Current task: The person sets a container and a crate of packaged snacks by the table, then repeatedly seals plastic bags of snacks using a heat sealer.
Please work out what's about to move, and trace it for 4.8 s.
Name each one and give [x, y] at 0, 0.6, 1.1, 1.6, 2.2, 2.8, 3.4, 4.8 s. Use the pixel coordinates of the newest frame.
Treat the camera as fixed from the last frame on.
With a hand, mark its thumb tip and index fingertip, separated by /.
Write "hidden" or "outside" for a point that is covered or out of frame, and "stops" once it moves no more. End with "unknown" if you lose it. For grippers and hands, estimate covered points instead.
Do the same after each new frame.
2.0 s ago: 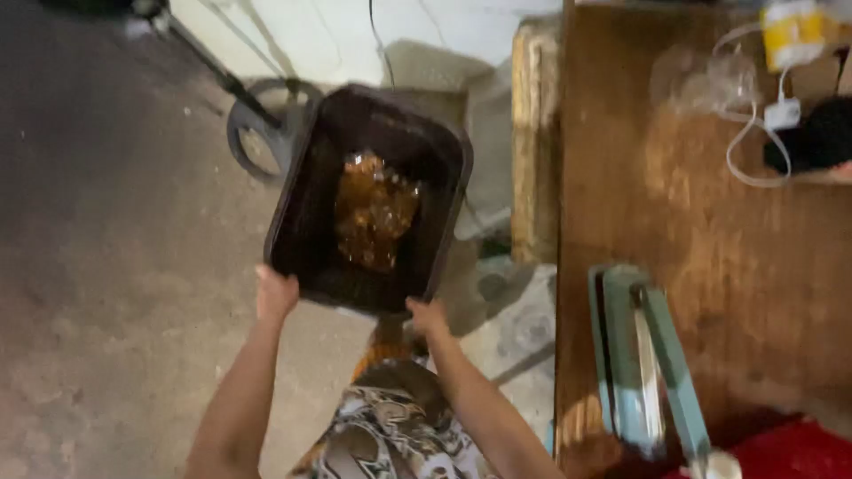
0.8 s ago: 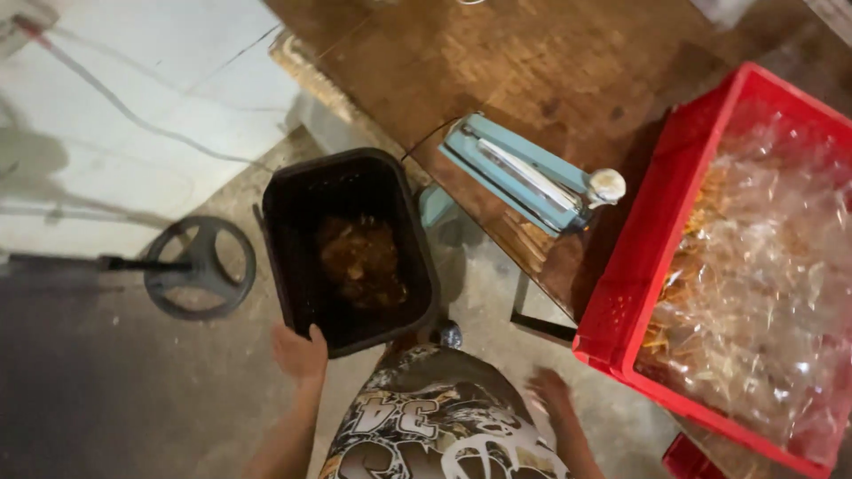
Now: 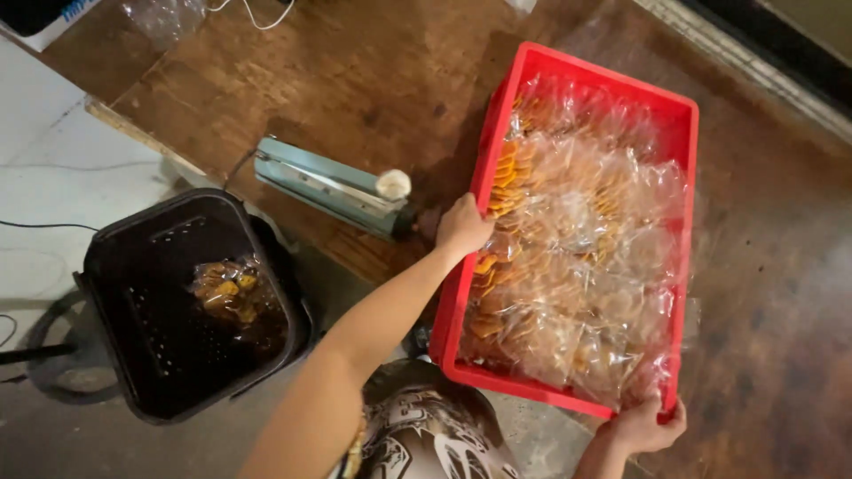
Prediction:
light blue heat sealer: [330, 189] [330, 189] [330, 189] [329, 223] [323, 213] [333, 204] [340, 212] [335, 226]
left hand: [494, 217]/[473, 204] [482, 279]/[469, 265] [225, 209]/[222, 202] [244, 206]/[246, 173] [247, 204]/[249, 174] [259, 221]/[244, 177] [266, 254]/[241, 213] [443, 301]/[451, 283]
right hand: [652, 396]/[672, 397] [697, 333]/[715, 329] [593, 334]/[588, 343] [482, 338]/[489, 336] [404, 247]/[426, 218] [422, 228]/[423, 203] [426, 217]/[421, 187] [484, 227]/[504, 236]

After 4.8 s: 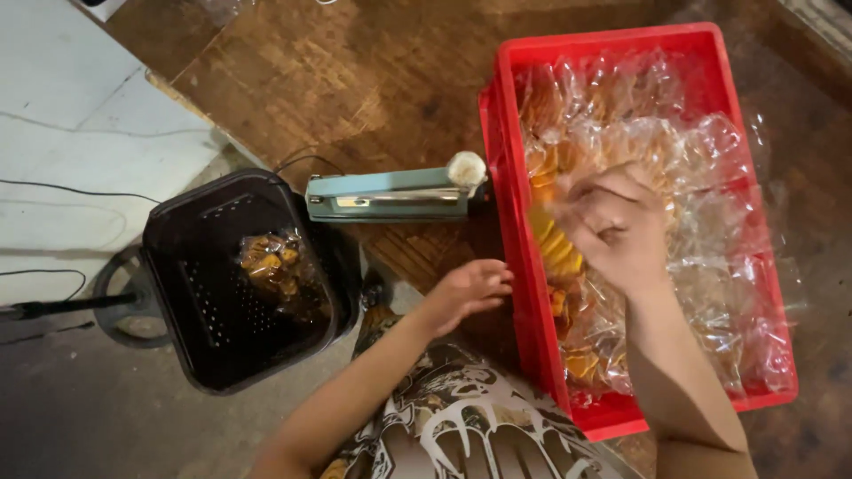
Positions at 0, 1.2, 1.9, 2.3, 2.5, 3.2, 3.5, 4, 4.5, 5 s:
clear bag of orange crackers: [559, 233] [402, 211] [398, 212] [393, 213] [394, 211] [404, 223] [447, 261] [483, 245] [357, 254] hidden
left hand: [494, 283]/[504, 265] [396, 220]/[388, 213] [391, 221]/[385, 217] [388, 221]/[382, 216] [388, 220]/[382, 215] [410, 228]/[389, 224] [444, 270]/[426, 249] [481, 275]/[450, 233] [348, 263]/[326, 246] [346, 283]/[347, 273]
right hand: [553, 212]/[575, 224] [469, 138]/[465, 126] [447, 143]/[450, 131] [444, 144]/[449, 135] [443, 144]/[448, 135] [492, 220]/[497, 203] [495, 280]/[473, 269] [562, 208]/[556, 216] [495, 253]/[501, 239] [600, 173]/[613, 173]

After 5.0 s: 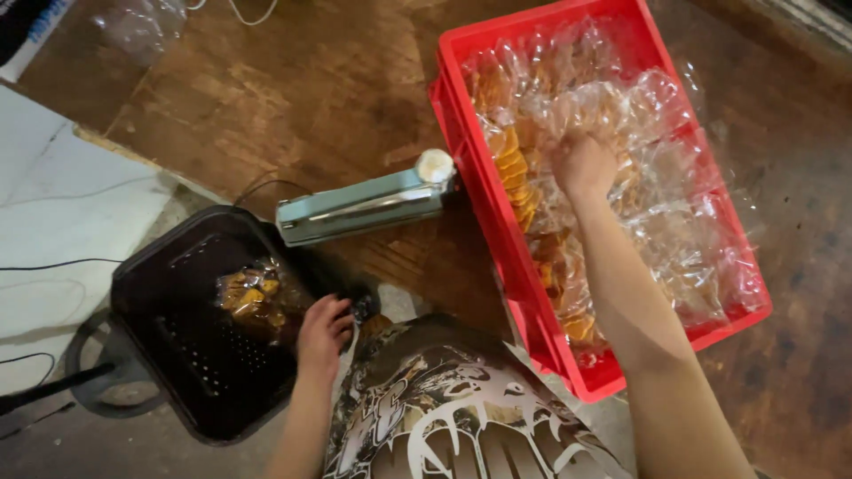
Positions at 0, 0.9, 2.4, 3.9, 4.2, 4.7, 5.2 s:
clear bag of orange crackers: hidden [533, 160] [469, 263] [368, 230] [367, 232] [368, 231] [423, 255]
left hand: [330, 309]/[330, 299] [480, 338]/[481, 307] [460, 255]/[463, 248] [362, 236]/[359, 236] [361, 238]/[357, 237] [375, 234]/[360, 229] [427, 258]/[417, 241]
right hand: [553, 147]/[566, 144] [553, 140]/[563, 144] [508, 237]/[501, 203] [405, 150]/[406, 120] [404, 155]/[404, 127] [401, 153]/[404, 131] [482, 257]/[479, 251]

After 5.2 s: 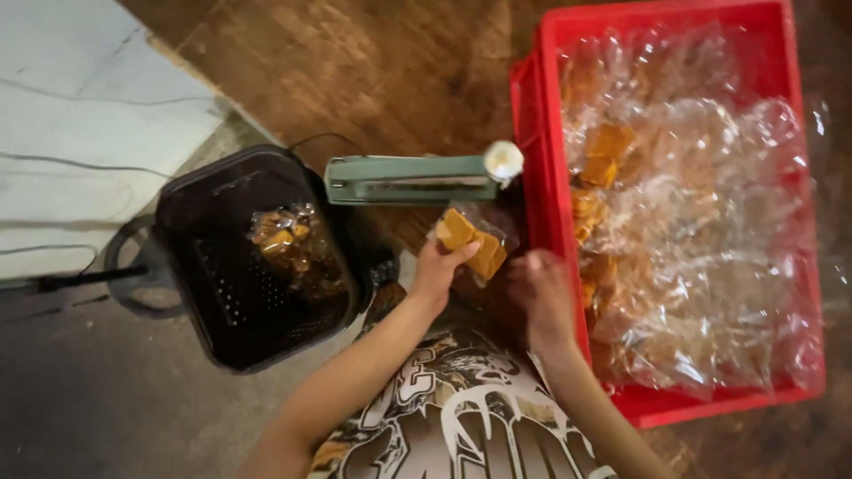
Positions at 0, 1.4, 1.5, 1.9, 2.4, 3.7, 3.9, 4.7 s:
clear bag of orange crackers: [608, 153] [621, 150] [629, 153] [556, 258] [508, 245] [428, 203] stops
left hand: [475, 245]/[467, 225] [385, 270]/[384, 262] [425, 264]/[432, 256] [525, 247]/[544, 235] [479, 234]/[479, 236] [420, 212]/[419, 210] [421, 211]/[419, 209] [424, 208]/[417, 202]
right hand: [533, 260]/[530, 253] [650, 155]/[664, 163] [660, 157]/[670, 162] [633, 227]/[634, 234] [553, 210]/[566, 208] [471, 137]/[474, 132] [471, 137]/[474, 131] [469, 136]/[474, 124]

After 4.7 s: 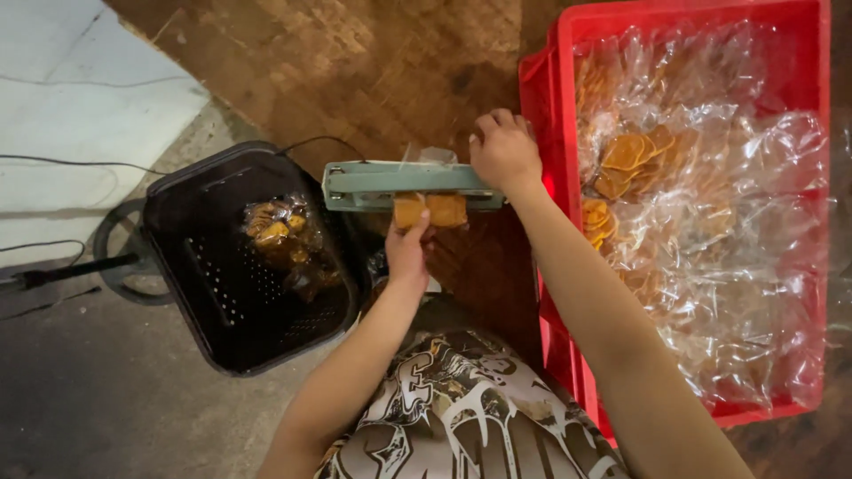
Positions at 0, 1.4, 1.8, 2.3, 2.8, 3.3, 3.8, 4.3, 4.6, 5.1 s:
light blue heat sealer: [413, 186] [416, 207] [416, 207] [416, 207] [416, 207] [416, 207] [416, 207] [411, 200] [414, 192] [413, 190]
clear bag of orange crackers: [430, 204] [311, 274] [311, 272] [299, 240] hidden hidden hidden hidden hidden hidden
clear bag of orange crackers: [626, 162] [626, 162] [628, 167] [651, 176] [560, 254] [513, 269] [468, 226] [435, 211] stops
left hand: [425, 214]/[418, 207] [323, 282]/[299, 264] [317, 283]/[297, 269] [296, 266]/[285, 262] [546, 278]/[552, 238] [515, 268]/[522, 242] [461, 223]/[450, 215] [423, 215]/[413, 211] stops
right hand: [473, 139]/[479, 125] [663, 145]/[683, 145] [660, 151]/[685, 157] [669, 180]/[677, 178] [636, 272]/[640, 264] [549, 286]/[544, 244] [592, 188]/[599, 153] [479, 140]/[478, 123] stops

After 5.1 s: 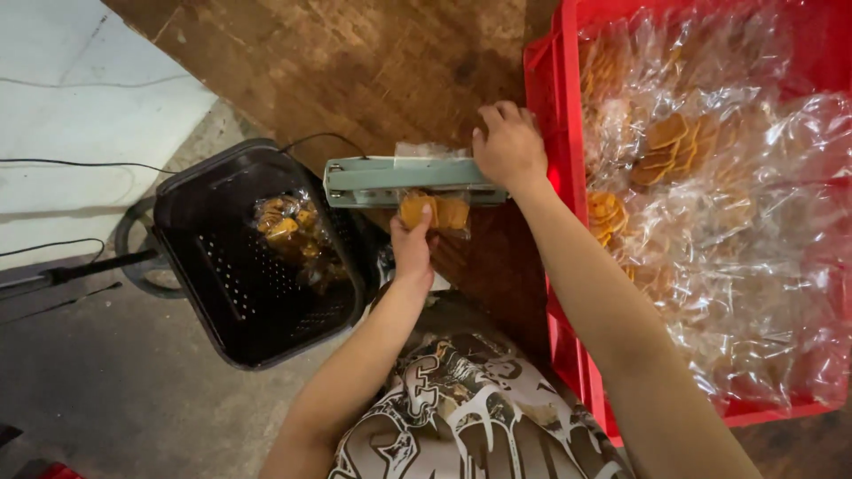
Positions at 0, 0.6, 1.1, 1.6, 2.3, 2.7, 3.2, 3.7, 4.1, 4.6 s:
clear bag of orange crackers: [434, 206] [436, 202] [452, 188] [469, 260] hidden hidden hidden hidden hidden hidden
clear bag of orange crackers: [666, 149] [666, 149] [666, 149] [666, 149] [666, 146] [649, 217] [529, 256] [487, 220] [449, 192] [441, 198]
left hand: [425, 208]/[415, 208] [438, 205]/[418, 206] [473, 208]/[454, 199] [463, 278]/[467, 272] [433, 259]/[439, 246] [538, 247]/[553, 235] [519, 249]/[520, 231] [476, 215]/[471, 207] [436, 202]/[430, 197] [428, 205]/[426, 201]
right hand: [477, 131]/[481, 109] [480, 130]/[487, 111] [664, 121]/[671, 105] [717, 160]/[748, 151] [696, 146]/[705, 145] [703, 199]/[706, 194] [579, 249]/[580, 236] [604, 176]/[619, 139] [515, 131]/[514, 103] [479, 126]/[494, 86]

